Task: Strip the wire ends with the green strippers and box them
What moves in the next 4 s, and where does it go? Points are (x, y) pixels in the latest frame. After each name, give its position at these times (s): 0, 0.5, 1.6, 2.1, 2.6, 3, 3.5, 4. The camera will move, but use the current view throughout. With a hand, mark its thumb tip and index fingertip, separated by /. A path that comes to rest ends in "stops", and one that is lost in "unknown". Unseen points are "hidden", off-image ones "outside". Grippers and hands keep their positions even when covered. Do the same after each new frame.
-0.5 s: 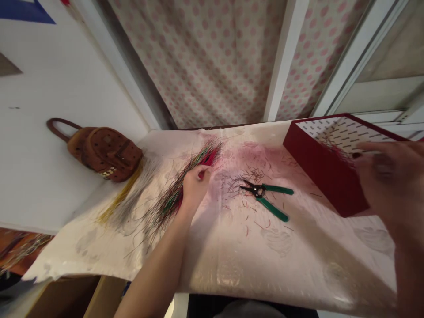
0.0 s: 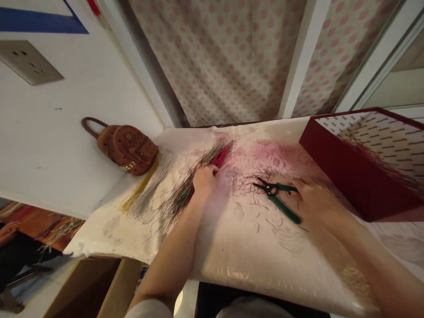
green-handled wire strippers: (273, 191) (274, 190) (285, 174) (282, 175) (279, 171) (264, 173) (288, 170) (294, 174)
thin red wire: hidden (213, 191) (213, 188) (216, 182) (244, 185) (244, 185) (243, 185) (252, 187)
left hand: (218, 173)/(220, 173) (218, 174)/(219, 176) (216, 175)/(216, 178) (215, 167)/(219, 167) (244, 171)/(245, 184) (246, 173)/(248, 186) (243, 171)/(245, 182) (256, 184)/(256, 195)
right hand: (294, 191)/(288, 186) (285, 192)/(285, 191) (295, 179)/(305, 189) (292, 181)/(301, 189) (284, 178)/(291, 186) (265, 182)/(259, 181) (278, 179)/(275, 177) (278, 183)/(271, 174)

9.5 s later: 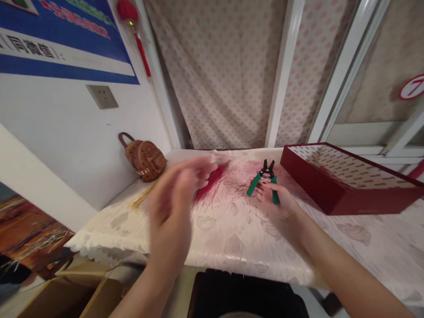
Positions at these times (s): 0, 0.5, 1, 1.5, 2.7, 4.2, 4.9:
green-handled wire strippers: (266, 178) (269, 174) (276, 173) (278, 172) (272, 175) (250, 187) (248, 188)
thin red wire: hidden (247, 187) (244, 187) (245, 189) (247, 189) (232, 175) (235, 178)
left hand: (194, 177)/(207, 169) (249, 184)/(252, 191) (246, 180)/(246, 187) (247, 184)/(247, 190) (247, 187)/(250, 185) (232, 173)/(233, 178) (236, 175)/(237, 180)
right hand: (261, 185)/(261, 180) (265, 184)/(260, 177) (271, 181)/(272, 172) (273, 181)/(275, 172) (269, 182)/(268, 174) (247, 198)/(245, 196) (245, 200)/(245, 196)

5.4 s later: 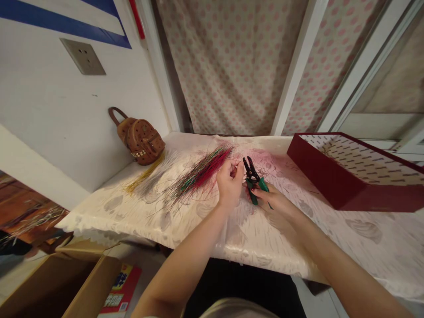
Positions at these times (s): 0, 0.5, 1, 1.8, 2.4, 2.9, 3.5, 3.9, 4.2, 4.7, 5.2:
green-handled wire strippers: (254, 179) (255, 178) (255, 179) (256, 179) (254, 180) (257, 179) (258, 179) (262, 176) (270, 172) (256, 180) (254, 182)
thin red wire: (240, 165) (241, 164) (241, 165) (237, 163) (240, 164) (240, 166) (244, 165) (238, 168) (233, 165) (232, 159) (234, 162)
left hand: (241, 163)/(241, 170) (242, 164)/(241, 171) (242, 164)/(242, 171) (241, 162)/(238, 173) (240, 155)/(237, 171) (240, 157)/(236, 171) (244, 157)/(242, 170) (237, 157)/(235, 170) (232, 153)/(231, 168) (230, 152)/(229, 167) (232, 152)/(233, 168)
right hand: (250, 191)/(248, 186) (251, 189)/(252, 188) (254, 186)/(254, 187) (257, 185)/(256, 187) (255, 186)/(254, 186) (257, 187)/(255, 187) (257, 188)/(257, 187) (262, 184)/(261, 185) (266, 179)/(266, 182) (252, 187)/(253, 189) (250, 189)/(252, 194)

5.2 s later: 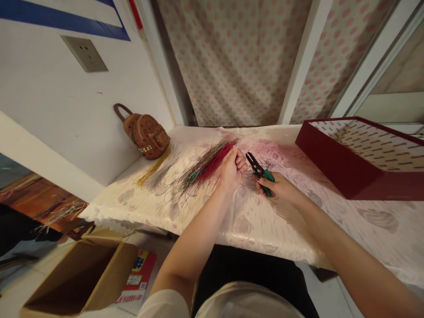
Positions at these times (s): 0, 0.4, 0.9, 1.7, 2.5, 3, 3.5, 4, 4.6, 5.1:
green-handled wire strippers: (260, 172) (261, 171) (260, 172) (263, 170) (262, 172) (263, 171) (284, 161) (293, 152) (306, 150) (300, 152)
thin red wire: (239, 153) (241, 153) (242, 154) (245, 155) (244, 158) (243, 158) (237, 156) (250, 169) (249, 170) (249, 166)
left hand: (237, 143)/(238, 159) (239, 144)/(240, 160) (240, 145)/(242, 159) (243, 146)/(245, 160) (243, 149)/(242, 164) (243, 150)/(242, 164) (235, 148)/(235, 161) (253, 155)/(247, 167) (249, 163)/(252, 173) (252, 155)/(250, 168)
right hand: (256, 180)/(258, 185) (255, 180)/(259, 185) (255, 180)/(260, 185) (262, 176)/(262, 180) (264, 177)/(263, 178) (264, 177)/(262, 178) (278, 166)/(281, 170) (283, 156)/(280, 156) (296, 154)/(295, 151) (289, 156)/(288, 152)

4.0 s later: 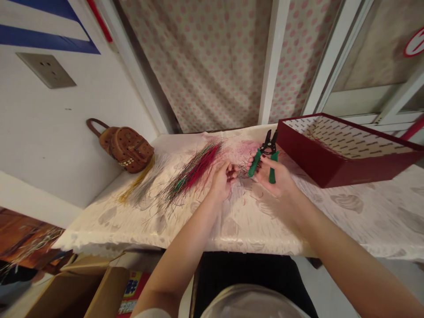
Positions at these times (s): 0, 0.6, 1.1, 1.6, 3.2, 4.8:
green-handled wire strippers: (267, 152) (278, 149) (274, 150) (272, 151) (245, 172) (254, 153)
thin red wire: (233, 171) (232, 172) (231, 168) hidden hidden (229, 157)
right hand: (259, 156)/(257, 156) (271, 153)/(269, 150) (265, 155)/(264, 152) (265, 156)/(262, 153) (242, 179)/(242, 181) (250, 159)/(248, 162)

